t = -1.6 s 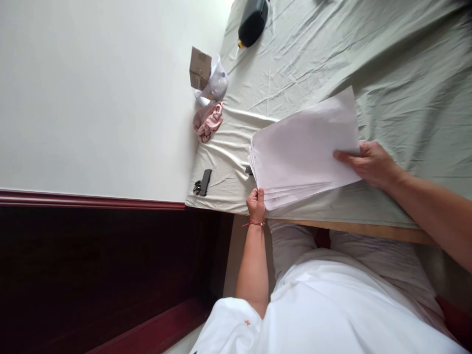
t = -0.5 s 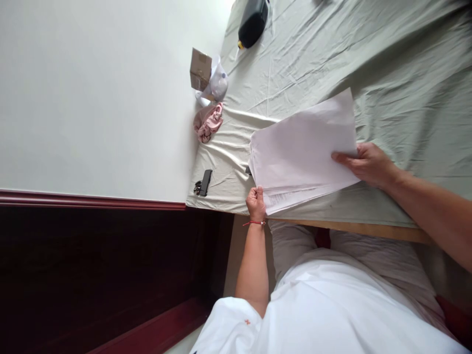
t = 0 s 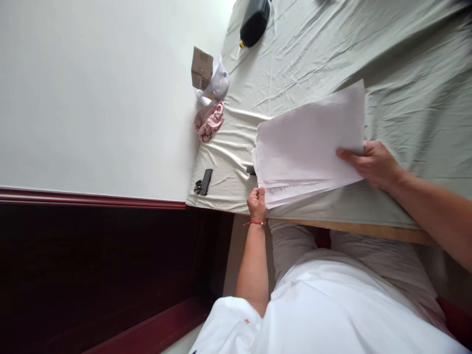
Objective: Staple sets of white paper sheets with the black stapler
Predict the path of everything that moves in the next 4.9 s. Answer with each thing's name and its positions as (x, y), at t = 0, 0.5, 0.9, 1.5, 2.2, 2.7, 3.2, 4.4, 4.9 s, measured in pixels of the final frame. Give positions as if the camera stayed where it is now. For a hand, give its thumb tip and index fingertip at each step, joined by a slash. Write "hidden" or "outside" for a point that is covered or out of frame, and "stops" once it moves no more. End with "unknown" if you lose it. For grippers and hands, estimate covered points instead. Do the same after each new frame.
stack of white paper sheets: (311, 148) (307, 154) (305, 154) (300, 164) (305, 145) (304, 167) (301, 162) (323, 139) (320, 141)
left hand: (261, 187)/(263, 196) (260, 187)/(262, 192) (255, 187)/(261, 188) (256, 186)/(261, 184) (253, 184)/(242, 175) (266, 194)/(261, 183) (273, 192)/(267, 185) (264, 183)/(262, 167) (266, 185)/(260, 167)

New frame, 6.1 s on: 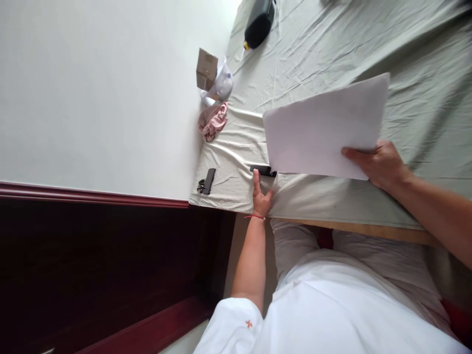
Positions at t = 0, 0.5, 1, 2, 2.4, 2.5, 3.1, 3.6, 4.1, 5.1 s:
stack of white paper sheets: (326, 133) (300, 158) (304, 158) (317, 144) (317, 143) (315, 145) (316, 144) (308, 149) (303, 151) (306, 164)
right hand: (339, 150)/(344, 149) (328, 170)/(333, 173) (330, 162)/(330, 162) (339, 149)/(339, 148) (339, 149)/(339, 148) (338, 150)/(339, 148) (339, 149)/(339, 148) (337, 154)/(338, 153) (339, 162)/(340, 158) (333, 179)/(338, 174)

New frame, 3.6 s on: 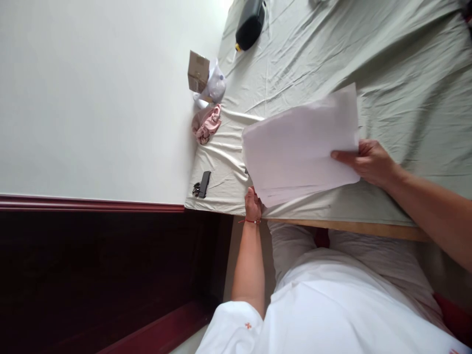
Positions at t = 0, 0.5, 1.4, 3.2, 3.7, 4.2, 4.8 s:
stack of white paper sheets: (302, 150) (297, 153) (301, 165) (314, 149) (315, 145) stops
left hand: (251, 186)/(259, 184) (257, 196)/(249, 206) (270, 200)/(264, 192) (261, 185)/(257, 174) (263, 185)/(263, 169) stops
right hand: (330, 155)/(331, 154) (333, 163)/(333, 159) (327, 180)/(332, 175) (331, 159)/(337, 161) (331, 158)/(332, 159) stops

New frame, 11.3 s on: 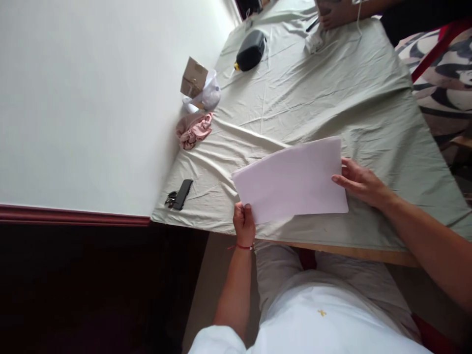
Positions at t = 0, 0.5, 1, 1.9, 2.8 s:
stack of white paper sheets: (292, 182) (303, 175) (306, 171) (312, 170) (313, 170)
left hand: (248, 205)/(249, 209) (265, 202)/(263, 200) (265, 202)/(263, 204) (260, 202)/(260, 204) (252, 198)/(259, 201)

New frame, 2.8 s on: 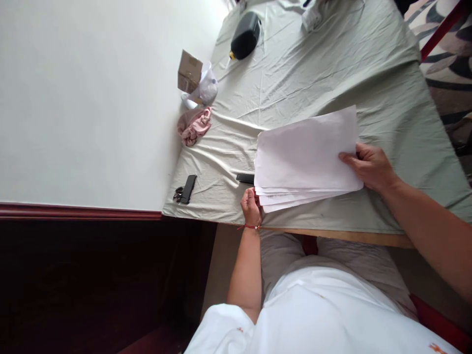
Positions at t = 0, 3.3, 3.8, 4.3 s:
left hand: (250, 189)/(258, 192) (269, 189)/(268, 189) (267, 191)/(260, 184) (255, 193)/(247, 190)
right hand: (338, 156)/(335, 154) (330, 172)/(333, 177) (331, 169)/(334, 172) (325, 173)/(328, 176)

